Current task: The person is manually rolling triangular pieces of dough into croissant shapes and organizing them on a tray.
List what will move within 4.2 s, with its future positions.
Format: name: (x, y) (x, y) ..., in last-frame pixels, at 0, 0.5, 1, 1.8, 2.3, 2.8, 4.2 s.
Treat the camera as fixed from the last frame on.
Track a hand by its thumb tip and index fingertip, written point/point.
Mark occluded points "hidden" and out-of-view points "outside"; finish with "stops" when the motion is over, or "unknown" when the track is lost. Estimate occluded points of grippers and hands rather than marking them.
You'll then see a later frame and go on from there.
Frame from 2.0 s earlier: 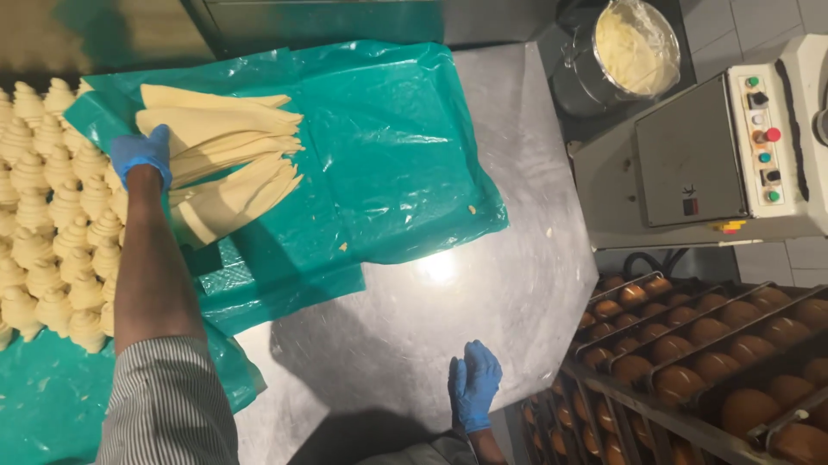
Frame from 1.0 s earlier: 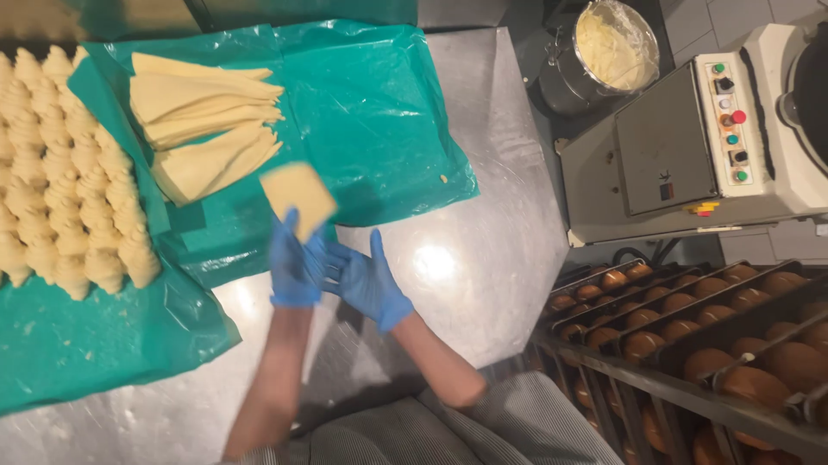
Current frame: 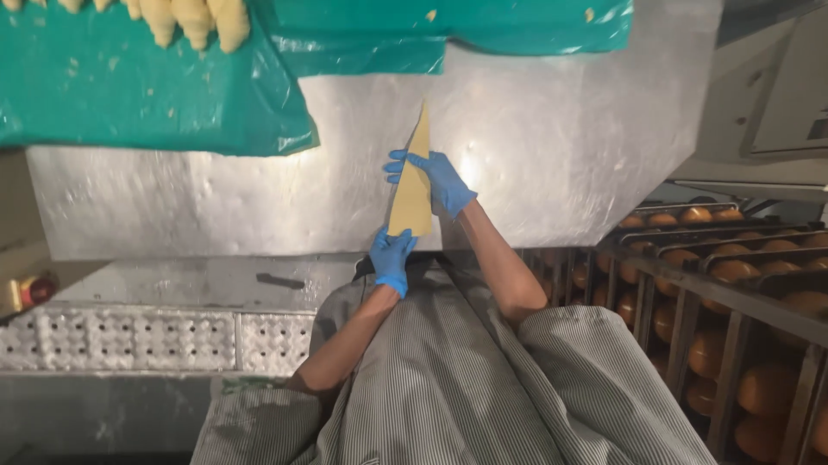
dough triangle rolled into a croissant: (413, 187) (416, 178) (417, 177) (419, 139) (419, 137) (419, 153) (418, 154)
left hand: (405, 237)/(399, 229) (435, 253)/(429, 208) (428, 250)/(428, 210) (424, 241)/(430, 211) (422, 238)/(431, 209) (425, 242)/(421, 205) (416, 248)/(412, 202)
right hand: (407, 155)/(392, 155) (412, 145)/(397, 148) (416, 110)/(401, 116) outside outside unknown

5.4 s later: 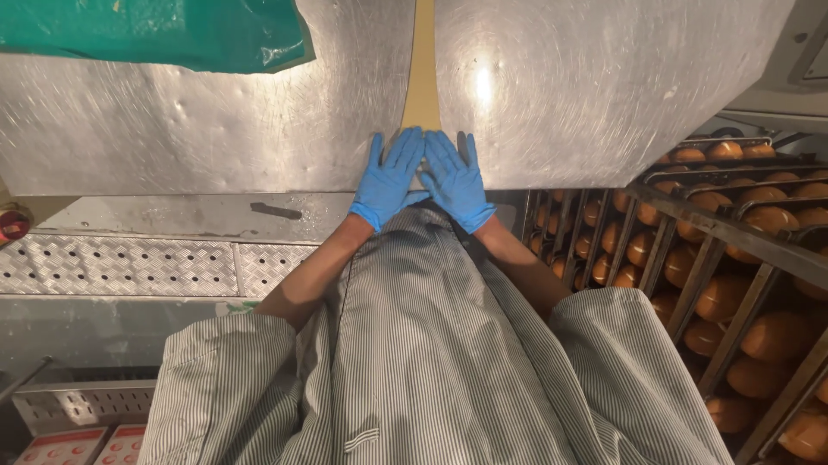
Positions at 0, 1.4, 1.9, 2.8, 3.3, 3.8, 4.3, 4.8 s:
dough triangle rolled into a croissant: (423, 90) (412, 107) (409, 108) (416, 128) (438, 161) (440, 165) (446, 163) (448, 161)
left hand: (427, 197)/(421, 139) (407, 152)/(409, 129) (402, 146)/(407, 116) (398, 144)/(406, 105) (427, 185)/(436, 130) (425, 185)/(437, 134) stops
right hand: (422, 175)/(425, 144) (415, 156)/(417, 128) (413, 146)/(410, 120) (426, 144)/(440, 132) (458, 176)/(474, 164) (462, 183)/(477, 167) (469, 182)/(484, 168) (471, 182)/(487, 169)

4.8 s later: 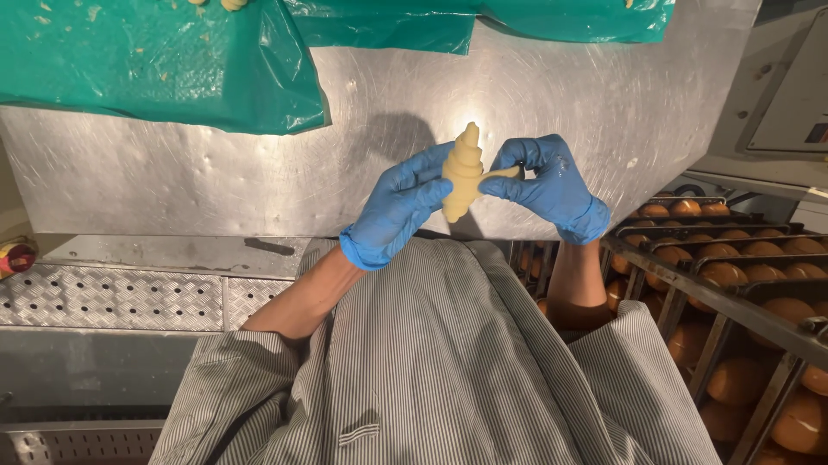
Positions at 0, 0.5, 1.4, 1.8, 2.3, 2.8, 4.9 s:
dough triangle rolled into a croissant: (463, 172) (464, 173) (468, 168) (467, 163) (467, 161) (452, 166) outside
left hand: (446, 188)/(458, 151) (449, 187)/(465, 155) (453, 183)/(468, 151) (452, 181)/(465, 144) (447, 177)/(458, 144) (419, 178)/(449, 153) (23, 22)/(5, 2)
right hand: (482, 191)/(495, 181) (482, 188)/(496, 177) (486, 188)/(495, 177) (493, 183)/(501, 175) (493, 175)/(496, 173) (467, 166)/(477, 143) unknown

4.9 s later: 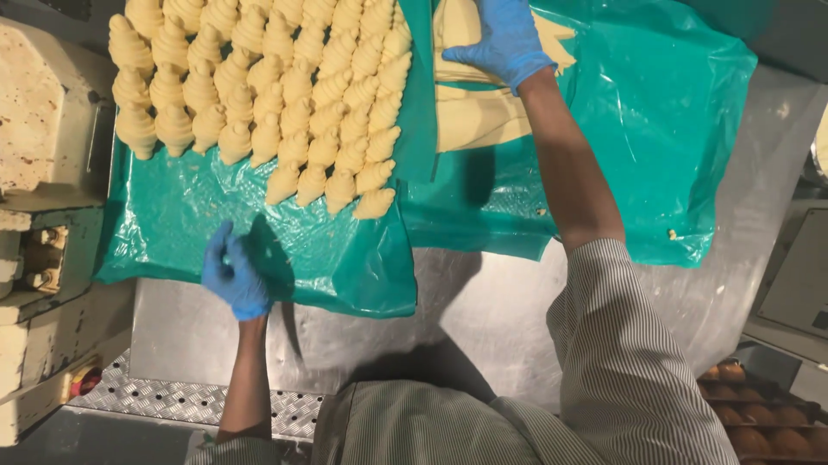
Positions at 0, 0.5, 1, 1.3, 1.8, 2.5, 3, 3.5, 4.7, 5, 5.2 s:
dough triangle rolled into a croissant: hidden (501, 1) (510, 220) (515, 333) (494, 359) (503, 346) (499, 342) (510, 324) (492, 335) (493, 320) (494, 322)
left hand: (236, 238)/(226, 224) (299, 287)/(303, 279) (461, 342)/(451, 299) (477, 333)/(485, 325) (461, 382)/(462, 372) (487, 398)/(490, 368) (504, 408)/(495, 361) (505, 406)/(497, 360) (435, 360)/(442, 343) (478, 415)/(478, 371) (476, 406)/(474, 365)

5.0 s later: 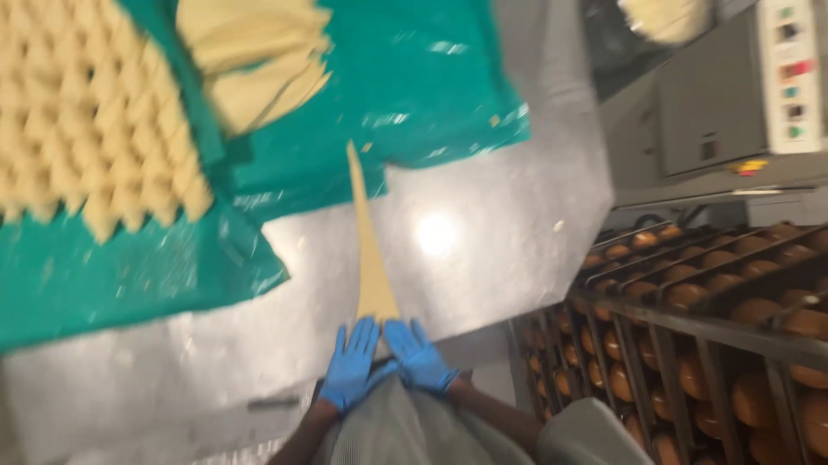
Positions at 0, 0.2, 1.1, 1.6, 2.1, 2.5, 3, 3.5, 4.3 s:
dough triangle rolled into a croissant: (371, 269) (373, 271) (375, 261) (375, 252) (372, 253) (371, 259) (370, 267) stops
left hand: (392, 366)/(376, 324) (391, 361)/(373, 320) (395, 362)/(378, 317) (396, 342)/(378, 299) (400, 340)/(378, 295) (378, 319)/(376, 293) (372, 316)/(375, 303) (373, 319)/(375, 300) (372, 304)/(371, 285)
right hand: (393, 365)/(388, 329) (386, 363)/(386, 325) (384, 352)/(384, 313) (384, 332)/(383, 297) (384, 327)/(382, 293) (389, 310)/(384, 300) (384, 317)/(381, 306) (384, 319)/(381, 306) (380, 307)/(377, 288)

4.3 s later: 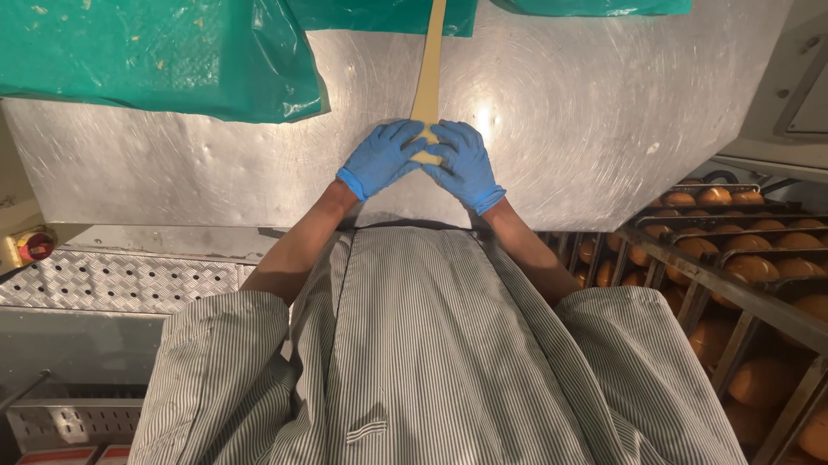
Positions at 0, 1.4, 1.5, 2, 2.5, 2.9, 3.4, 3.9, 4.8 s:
dough triangle rolled into a croissant: (426, 124) (470, 132) (472, 133) (481, 156) (480, 155) (485, 159) (489, 161) (487, 156) (488, 152)
left hand: (415, 165)/(421, 142) (453, 137)/(465, 105) (463, 152)/(472, 115) (468, 167)/(481, 126) (471, 171)/(484, 132) (467, 167)/(482, 133) (469, 171)/(483, 132) (473, 172)/(489, 134) (478, 168)/(499, 126)
right hand: (424, 169)/(429, 145) (476, 147)/(488, 139) (481, 152)/(495, 147) (506, 167)/(519, 157) (501, 170)/(521, 165) (505, 173)/(523, 166) (508, 176)/(523, 168) (509, 174)/(524, 165) (512, 168)/(526, 155)

